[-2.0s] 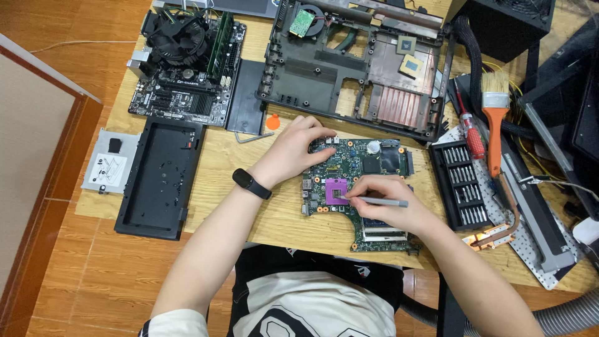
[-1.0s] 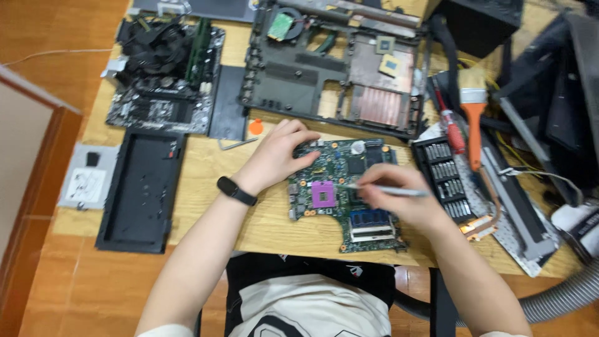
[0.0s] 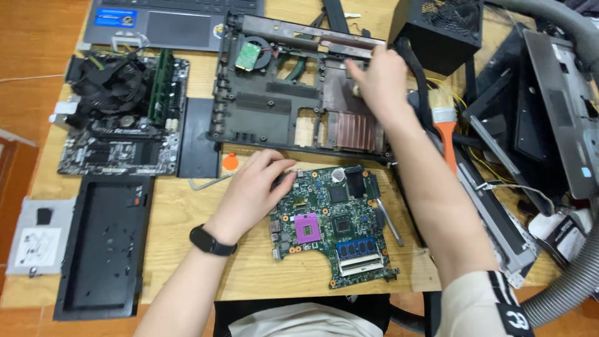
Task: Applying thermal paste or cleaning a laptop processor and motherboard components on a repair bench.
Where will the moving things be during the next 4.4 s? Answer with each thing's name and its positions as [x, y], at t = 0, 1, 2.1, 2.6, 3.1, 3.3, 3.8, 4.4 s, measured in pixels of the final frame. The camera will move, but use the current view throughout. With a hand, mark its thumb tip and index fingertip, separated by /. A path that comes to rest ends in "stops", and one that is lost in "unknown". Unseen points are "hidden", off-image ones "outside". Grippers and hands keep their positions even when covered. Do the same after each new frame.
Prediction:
silver precision screwdriver: [388, 220] [388, 220] [388, 220] [388, 220] [388, 220] [393, 219] [403, 218] [415, 217]
green laptop motherboard with purple socket: [331, 223] [331, 223] [330, 226] [267, 234] [251, 233] stops
grey-green square processor chip: [354, 103] [354, 190] [388, 249] [334, 273] [354, 240] [353, 241] [344, 225] [343, 227]
left hand: [293, 178]/[292, 163] [346, 208]/[352, 175] [284, 229]/[265, 213] [222, 228]/[201, 215] [258, 237]/[252, 220] [340, 263]/[337, 232] [341, 238]/[336, 215] [335, 244]/[343, 214]
right hand: [348, 62]/[372, 58] [370, 189]/[343, 147] [387, 265]/[380, 234] [339, 288]/[330, 252] [352, 254]/[349, 224] [365, 240]/[365, 208] [382, 225]/[381, 208] [390, 214]/[379, 210]

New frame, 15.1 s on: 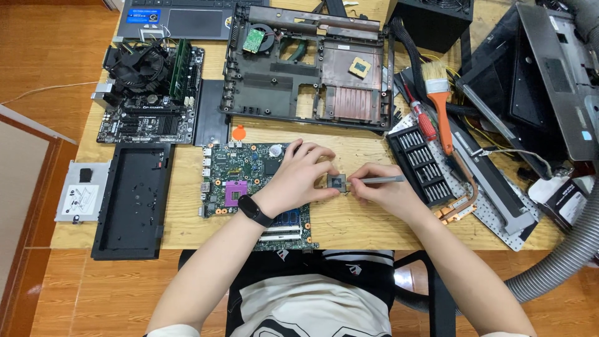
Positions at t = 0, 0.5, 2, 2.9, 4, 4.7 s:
silver precision screwdriver: [376, 180] [376, 180] [380, 175] [386, 178] [368, 181] [355, 165]
right hand: [353, 183]/[352, 185] [353, 183]/[351, 185] [356, 176]/[353, 180] [363, 176]/[358, 177] [347, 188]/[346, 186] [338, 178]/[341, 176]

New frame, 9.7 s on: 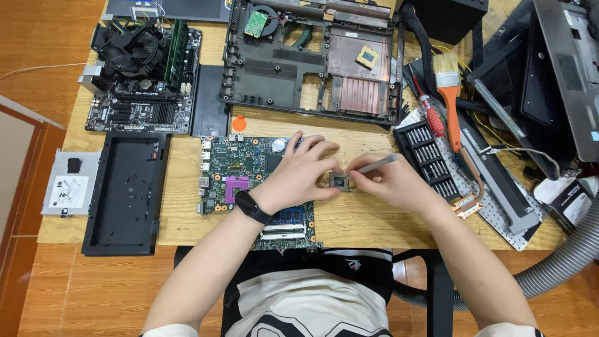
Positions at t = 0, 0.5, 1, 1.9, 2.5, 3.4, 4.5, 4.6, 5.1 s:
silver precision screwdriver: [370, 167] [377, 172] [376, 171] [369, 171] [368, 171] [374, 171] [379, 178] [377, 179] [374, 181]

